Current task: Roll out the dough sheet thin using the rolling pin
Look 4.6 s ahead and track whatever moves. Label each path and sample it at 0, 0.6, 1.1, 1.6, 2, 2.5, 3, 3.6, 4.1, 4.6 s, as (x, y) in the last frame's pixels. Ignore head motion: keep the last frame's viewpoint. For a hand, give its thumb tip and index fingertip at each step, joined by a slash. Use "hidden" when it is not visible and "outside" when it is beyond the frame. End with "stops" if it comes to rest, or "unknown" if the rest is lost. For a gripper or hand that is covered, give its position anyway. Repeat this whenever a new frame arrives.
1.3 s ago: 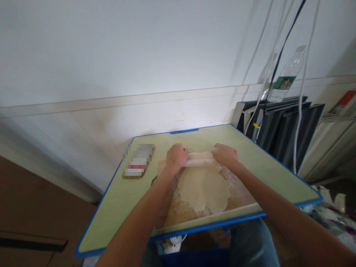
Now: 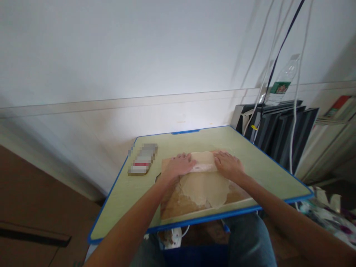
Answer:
wooden rolling pin: (204, 168) (201, 161) (201, 159) (203, 164) (204, 168) (203, 165) (201, 159) stops
left hand: (194, 161)/(191, 157) (185, 149)/(184, 151) (184, 148)/(184, 150) (186, 155)/(184, 158) (188, 159)/(186, 164) (187, 156)/(183, 156) (186, 150)/(184, 152) (184, 146)/(184, 148) stops
right hand: (216, 158)/(213, 155) (214, 152)/(213, 150) (214, 149)/(214, 145) (217, 154)/(214, 154) (218, 160)/(216, 157) (217, 156)/(215, 155) (214, 150)/(214, 152) (212, 146)/(211, 146) (212, 148)/(210, 146) (211, 149)/(210, 140)

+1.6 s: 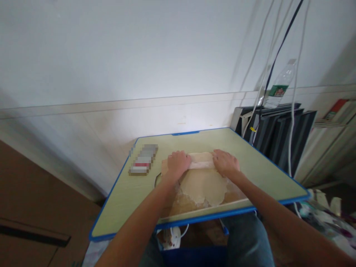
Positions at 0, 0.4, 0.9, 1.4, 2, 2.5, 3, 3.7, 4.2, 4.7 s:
wooden rolling pin: (202, 165) (203, 169) (202, 166) (200, 160) (199, 157) (198, 157) (199, 158) (201, 166) (201, 163) (200, 158)
left hand: (186, 156)/(183, 159) (188, 160)/(186, 164) (187, 157)/(183, 157) (186, 151)/(184, 153) (184, 147)/(184, 149) (184, 148)/(183, 150) (186, 149)/(182, 149) (191, 158)/(190, 158) (192, 154)/(190, 155) (188, 147)/(187, 149)
right hand: (216, 156)/(214, 155) (217, 161)/(215, 159) (216, 157)/(214, 156) (213, 151)/(213, 153) (212, 148)/(211, 147) (211, 149)/(210, 148) (210, 150)/(209, 142) (212, 160)/(210, 155) (212, 155)/(212, 156) (210, 149)/(210, 149)

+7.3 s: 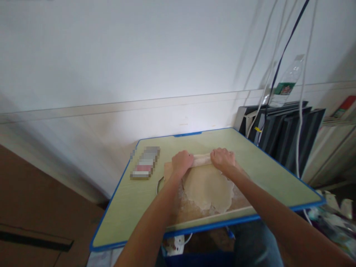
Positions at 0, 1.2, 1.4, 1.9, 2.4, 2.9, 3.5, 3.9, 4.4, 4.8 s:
right hand: (214, 153)/(215, 157) (211, 151)/(210, 153) (210, 150)/(208, 152) (211, 153)/(211, 156) (212, 155)/(214, 158) (211, 152)/(211, 156) (208, 149)/(208, 151) (210, 153)/(210, 156) stops

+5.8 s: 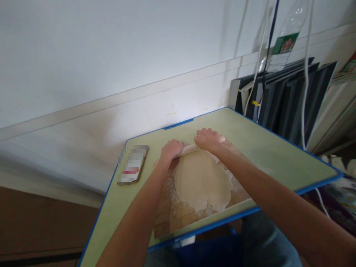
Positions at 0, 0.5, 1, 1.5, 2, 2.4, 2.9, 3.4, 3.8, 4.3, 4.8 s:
wooden rolling pin: (193, 148) (193, 149) (195, 151) (194, 150) (194, 148) (195, 148) (195, 150) (194, 151) (196, 155) (195, 153) (195, 149)
right hand: (198, 137)/(198, 137) (199, 139)/(199, 142) (199, 142)/(203, 146) (198, 141)/(202, 145) (198, 139)/(199, 141) (198, 139)/(199, 141) (198, 141)/(201, 145) (199, 145)/(202, 149) (200, 151)/(199, 146) (198, 149)/(199, 149) (198, 142)/(198, 142)

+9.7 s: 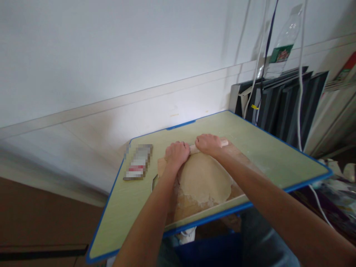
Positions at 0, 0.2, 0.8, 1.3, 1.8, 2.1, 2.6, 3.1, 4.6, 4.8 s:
right hand: (198, 141)/(200, 143) (198, 140)/(199, 143) (197, 139)/(197, 138) (196, 138)/(197, 136) (196, 138)/(197, 136) (197, 139)/(196, 139) (198, 145)/(201, 148) (198, 146)/(201, 149) (197, 140)/(197, 142) (196, 140)/(197, 141)

